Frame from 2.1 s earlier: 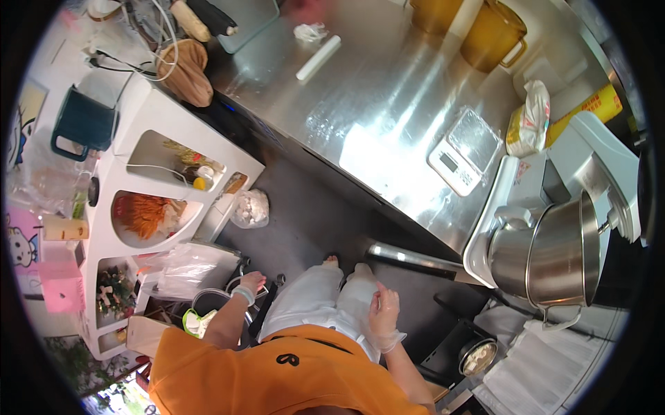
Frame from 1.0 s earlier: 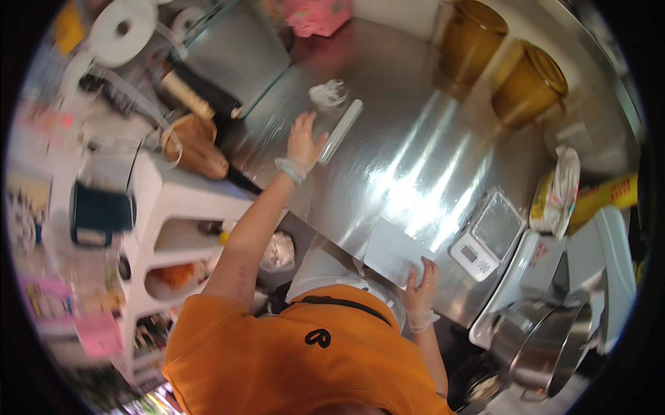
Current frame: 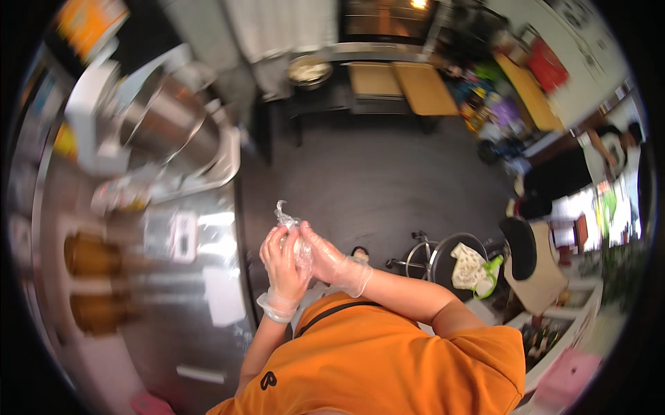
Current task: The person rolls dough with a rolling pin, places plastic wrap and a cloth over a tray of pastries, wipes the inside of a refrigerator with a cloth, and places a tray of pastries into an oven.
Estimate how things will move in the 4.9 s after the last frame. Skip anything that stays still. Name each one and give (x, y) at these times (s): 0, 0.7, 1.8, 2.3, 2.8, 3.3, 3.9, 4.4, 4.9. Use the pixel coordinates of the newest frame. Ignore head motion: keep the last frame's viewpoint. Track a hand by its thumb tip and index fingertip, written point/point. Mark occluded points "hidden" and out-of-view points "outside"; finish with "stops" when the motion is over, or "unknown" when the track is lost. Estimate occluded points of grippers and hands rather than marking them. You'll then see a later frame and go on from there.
crumpled plastic wrap: (295, 239) (449, 166) (532, 146) (534, 126) (533, 93) (533, 93) (533, 93) hidden hidden
left hand: (305, 255)/(295, 232) (439, 169)/(452, 146) (523, 127)/(527, 121) (532, 127)/(532, 128) (528, 103)/(523, 100) (444, 121)/(432, 123) (372, 148)/(365, 154) (309, 137)/(305, 141) (258, 74)/(257, 78)
right hand: (307, 223)/(279, 233) (453, 160)/(446, 157) (532, 151)/(529, 149) (542, 133)/(539, 141) (541, 157)/(538, 166) (524, 138)/(521, 136) (431, 77)/(427, 76) outside/(307, 1) outside

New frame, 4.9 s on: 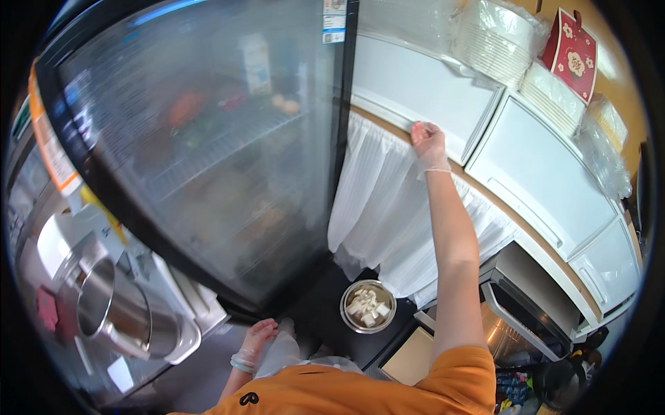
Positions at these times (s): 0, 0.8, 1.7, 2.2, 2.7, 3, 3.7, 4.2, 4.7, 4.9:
left hand: (270, 325)/(273, 320) (321, 258)/(327, 259) (313, 251)/(319, 253) (311, 252)/(317, 255) (304, 249)/(309, 252) (306, 247)/(313, 252) (304, 253)/(311, 257) (298, 253)/(305, 257) stops
right hand: (428, 125)/(423, 123) (409, 34)/(417, 50) (388, 67)/(395, 69) (389, 68)/(399, 67) (392, 61)/(399, 70) (408, 56)/(409, 60) (374, 49)/(378, 60) (388, 61)/(389, 60) (389, 62)/(390, 67) (381, 61)/(387, 65)

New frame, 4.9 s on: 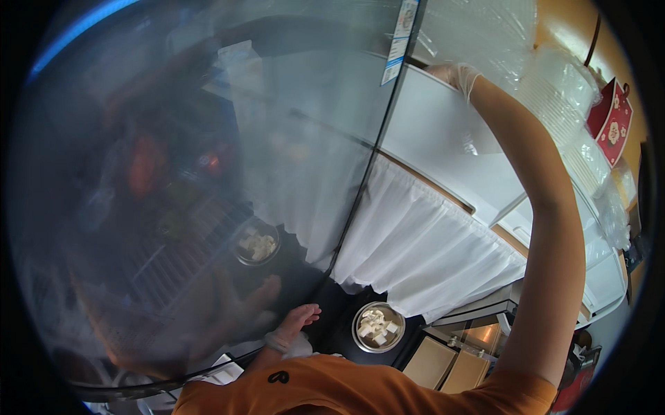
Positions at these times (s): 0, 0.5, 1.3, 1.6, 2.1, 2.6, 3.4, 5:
black plastic bag: (418, 64) (425, 67) (426, 57) (426, 54) (493, 76) (554, 96) outside hidden
left hand: (310, 307)/(316, 306) (302, 305)/(310, 305) (330, 297)/(337, 296) (347, 298)/(354, 295) (412, 240)/(418, 222) (484, 155)/(491, 123) (454, 371)/(465, 360) unknown
right hand: (412, 88)/(413, 90) (437, 97)/(437, 96) (496, 60)/(500, 64) (446, 70)/(450, 68) (551, 83)/(552, 78) (633, 129)/(628, 120) unknown

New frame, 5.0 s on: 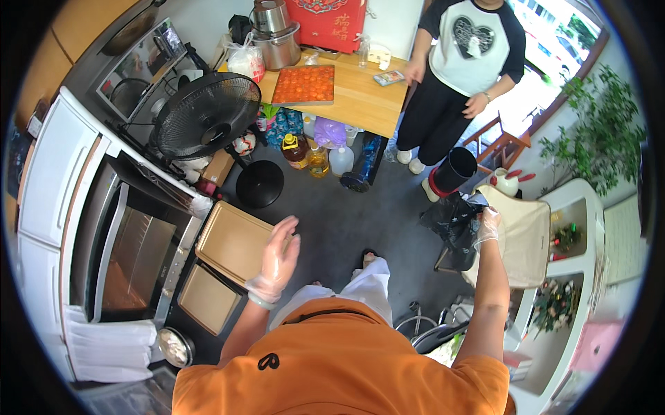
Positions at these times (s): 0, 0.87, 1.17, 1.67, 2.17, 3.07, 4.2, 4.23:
black plastic bag: (454, 223) (502, 104) stops
baking tray of orange egg yolks: (304, 85) (304, 85) (304, 85) (304, 85) (306, 95) (307, 93) (292, 151) (287, 160)
left hand: (297, 240)/(296, 224) (338, 220)/(332, 209) (301, 224)/(295, 213) (257, 207)/(252, 201) (291, 132)/(288, 134) (288, 122)/(284, 124) (295, 200)/(287, 199) (295, 209)/(286, 207)
right hand: (485, 207)/(483, 207) (427, 187)/(427, 189) (377, 211)/(375, 213) (349, 116)/(347, 120) (339, 90)/(341, 95) (343, 97)/(344, 99) (334, 132)/(330, 137) (328, 136)/(324, 142)

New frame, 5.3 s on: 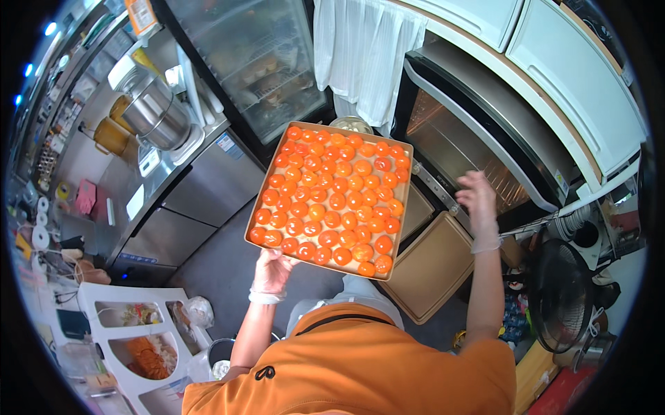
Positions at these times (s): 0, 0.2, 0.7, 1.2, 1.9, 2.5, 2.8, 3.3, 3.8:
baking tray of orange egg yolks: (331, 199) (330, 180) (319, 136) (393, 149) (463, 158) (479, 154) (481, 147) stops
glass oven door: (468, 150) (468, 155) (471, 175) (408, 248) (395, 224) (409, 226) (411, 227) (437, 161) (418, 119)
left hand: (279, 251)/(283, 227) (273, 229)/(280, 207) (258, 165)/(277, 147) (338, 151)/(342, 150) (430, 161)/(430, 162) (455, 152)/(455, 156) (456, 160)/(457, 165) (309, 62)/(316, 61) (240, 168)/(248, 164)
right hand: (479, 177)/(468, 179) (530, 172)/(510, 178) (515, 200)/(506, 202) (412, 284)/(405, 282) (392, 286)/(386, 283) (388, 288)/(382, 285) (390, 288)/(386, 284) (479, 234)/(483, 222) (353, 130)/(367, 128)

